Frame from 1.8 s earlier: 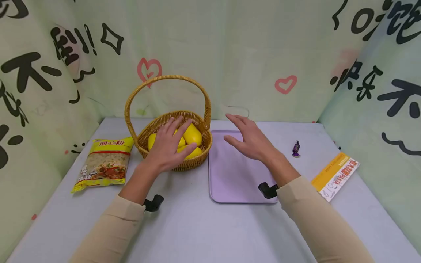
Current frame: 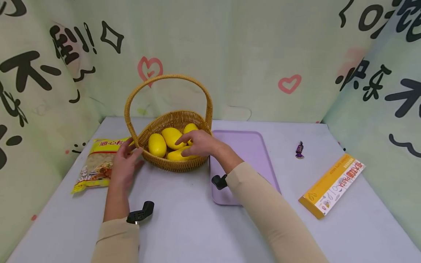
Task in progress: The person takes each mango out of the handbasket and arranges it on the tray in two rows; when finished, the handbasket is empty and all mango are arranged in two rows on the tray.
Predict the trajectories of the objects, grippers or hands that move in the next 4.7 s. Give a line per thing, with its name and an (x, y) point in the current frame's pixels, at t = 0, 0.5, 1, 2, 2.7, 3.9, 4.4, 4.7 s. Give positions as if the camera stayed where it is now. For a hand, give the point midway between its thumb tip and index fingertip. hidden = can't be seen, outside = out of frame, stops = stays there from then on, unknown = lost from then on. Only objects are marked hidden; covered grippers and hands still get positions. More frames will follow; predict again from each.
yellow mango: (179, 155) (181, 154) (176, 154) (194, 142) (231, 139) (221, 142) stops
right hand: (186, 150) (188, 153) (187, 153) (208, 139) (241, 134) (233, 139) (228, 138) (228, 138)

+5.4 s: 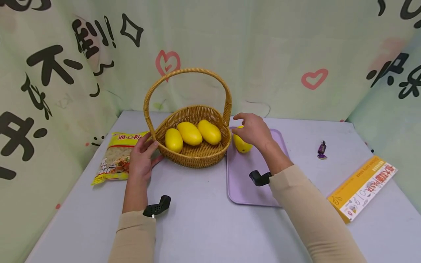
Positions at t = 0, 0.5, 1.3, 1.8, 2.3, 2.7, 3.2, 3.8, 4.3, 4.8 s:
yellow mango: (209, 131) (209, 131) (209, 131) (208, 134) (208, 136) (210, 136) (209, 128) (209, 129) (220, 129) (232, 130)
right hand: (239, 124) (222, 123) (209, 125) (210, 130) (209, 134) (211, 134) (211, 129) (210, 130) (222, 130) (235, 131)

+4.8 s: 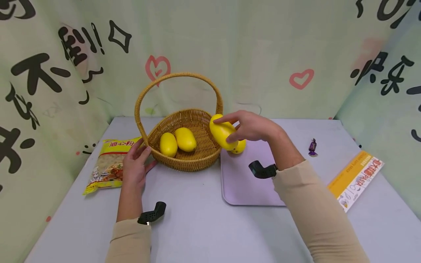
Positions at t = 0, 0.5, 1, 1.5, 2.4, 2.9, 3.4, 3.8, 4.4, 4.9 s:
yellow mango: (223, 132) (242, 131) (259, 134) (264, 140) stops
right hand: (227, 132) (245, 131) (260, 133) (265, 139) (264, 137) (261, 131) (246, 123) (232, 121) (209, 128) (197, 129)

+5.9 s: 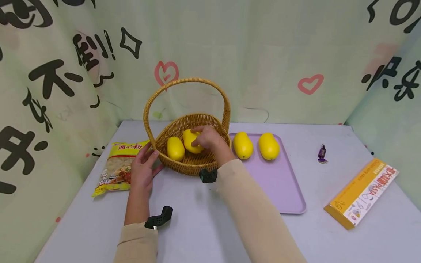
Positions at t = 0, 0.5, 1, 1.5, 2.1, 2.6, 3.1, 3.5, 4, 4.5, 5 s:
yellow mango: (193, 141) (194, 134) (198, 132) (213, 133) (235, 143) (246, 152) (254, 168) (254, 178) stops
right hand: (197, 138) (200, 132) (204, 130) (218, 131) (238, 140) (249, 151) (255, 166) (255, 176) (255, 178) (255, 178) (258, 168)

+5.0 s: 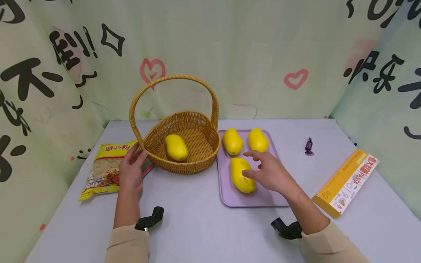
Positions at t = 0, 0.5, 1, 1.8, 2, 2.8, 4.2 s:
yellow mango: (176, 148) (176, 148) (176, 148) (176, 148) (176, 148) (176, 147) (180, 134)
right hand: (248, 163) (243, 148) (227, 140) (201, 130) (195, 130) (184, 136) (187, 128)

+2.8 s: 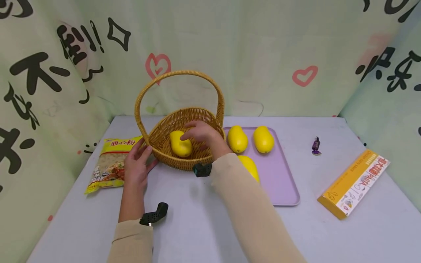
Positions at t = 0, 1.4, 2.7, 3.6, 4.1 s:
yellow mango: (181, 144) (184, 130) (223, 140) (265, 150) (272, 167)
right hand: (189, 132) (191, 124) (231, 135) (273, 145) (278, 161)

